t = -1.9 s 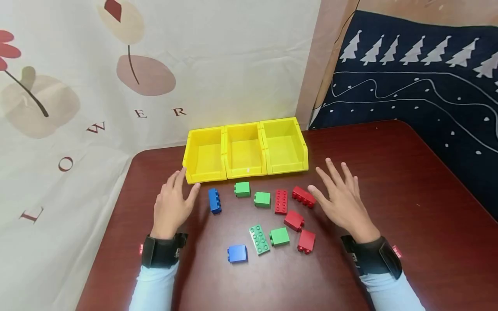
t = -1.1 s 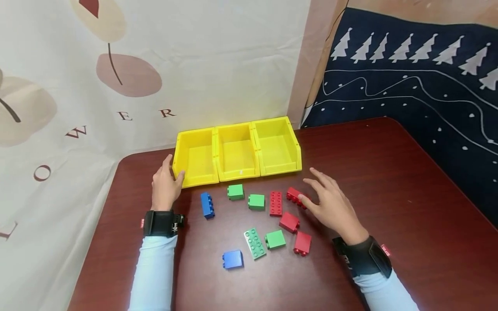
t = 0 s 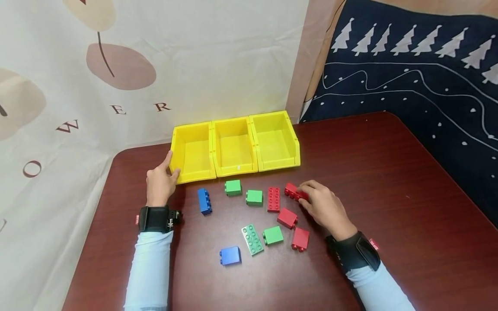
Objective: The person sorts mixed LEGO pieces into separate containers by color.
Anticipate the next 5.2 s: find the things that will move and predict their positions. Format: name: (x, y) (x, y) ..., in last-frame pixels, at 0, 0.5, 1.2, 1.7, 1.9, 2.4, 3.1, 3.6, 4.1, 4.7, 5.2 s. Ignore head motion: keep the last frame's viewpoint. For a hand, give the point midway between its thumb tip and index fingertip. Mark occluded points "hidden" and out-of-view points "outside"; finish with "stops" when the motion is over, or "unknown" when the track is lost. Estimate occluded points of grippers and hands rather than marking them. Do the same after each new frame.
long narrow red brick: (295, 193) (294, 192) (295, 192) (295, 192) (295, 192) (294, 192) (293, 191) (292, 185) (290, 172) (284, 157) (280, 145)
right hand: (301, 199) (301, 199) (302, 198) (301, 199) (301, 199) (301, 199) (300, 198) (299, 192) (296, 179) (289, 162) (285, 149)

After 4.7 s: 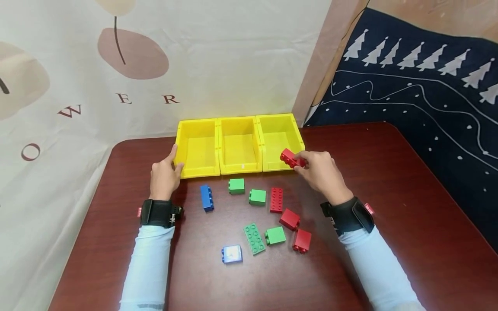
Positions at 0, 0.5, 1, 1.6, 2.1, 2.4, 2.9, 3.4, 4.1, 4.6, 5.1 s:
long narrow red brick: (291, 159) (288, 147) (283, 133) (271, 131) (269, 130) (267, 130) (267, 134) (266, 136) stops
right hand: (297, 165) (293, 152) (287, 137) (274, 134) (272, 132) (270, 132) (270, 137) stops

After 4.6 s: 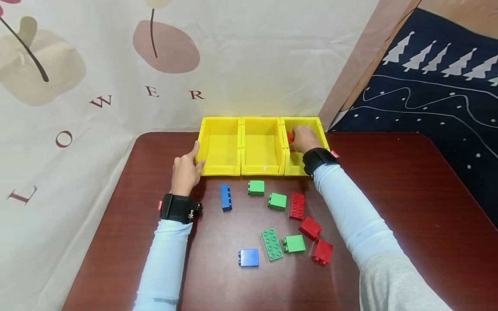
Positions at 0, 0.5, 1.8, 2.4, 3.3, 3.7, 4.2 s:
right hand: (293, 144) (293, 142) (317, 197) (323, 238) (322, 258) stops

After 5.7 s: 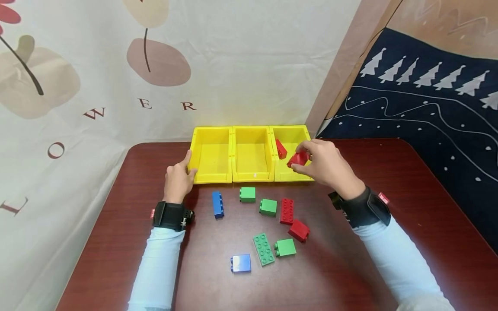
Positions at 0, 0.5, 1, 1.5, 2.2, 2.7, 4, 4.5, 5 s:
square red brick: (298, 160) (295, 145) (288, 135) (285, 136) (282, 140) stops
right hand: (297, 162) (293, 146) (287, 137) (284, 138) (281, 143) (281, 144) (294, 149) (301, 192) (304, 216)

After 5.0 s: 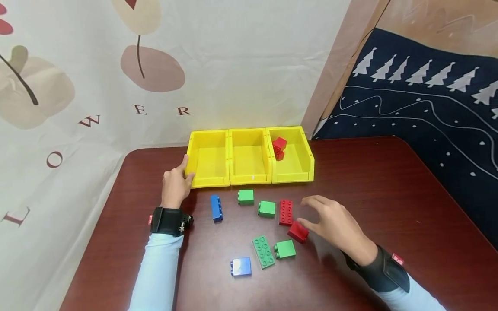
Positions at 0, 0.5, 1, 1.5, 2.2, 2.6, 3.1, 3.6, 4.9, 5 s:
square red brick: (299, 232) (299, 232) (298, 231) (298, 230) (298, 231) (298, 203) (301, 166) (291, 157) (280, 160) (281, 160)
right hand: (302, 216) (299, 231) (299, 236) (299, 236) (299, 235) (300, 209) (302, 169) (291, 158) (280, 165) (280, 165)

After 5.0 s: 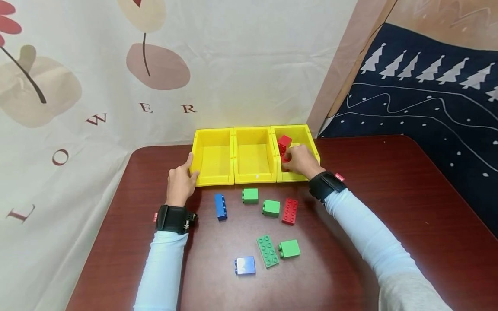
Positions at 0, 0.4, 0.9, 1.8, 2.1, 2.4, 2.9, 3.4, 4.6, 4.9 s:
flat red studded plate: (290, 211) (290, 211) (290, 211) (290, 211) (291, 212) (290, 211) (291, 211) (291, 211) (297, 162) (293, 155)
right hand: (285, 164) (285, 164) (291, 162) (289, 210) (288, 216) (289, 217) (288, 216) (288, 219) (294, 167) (291, 159)

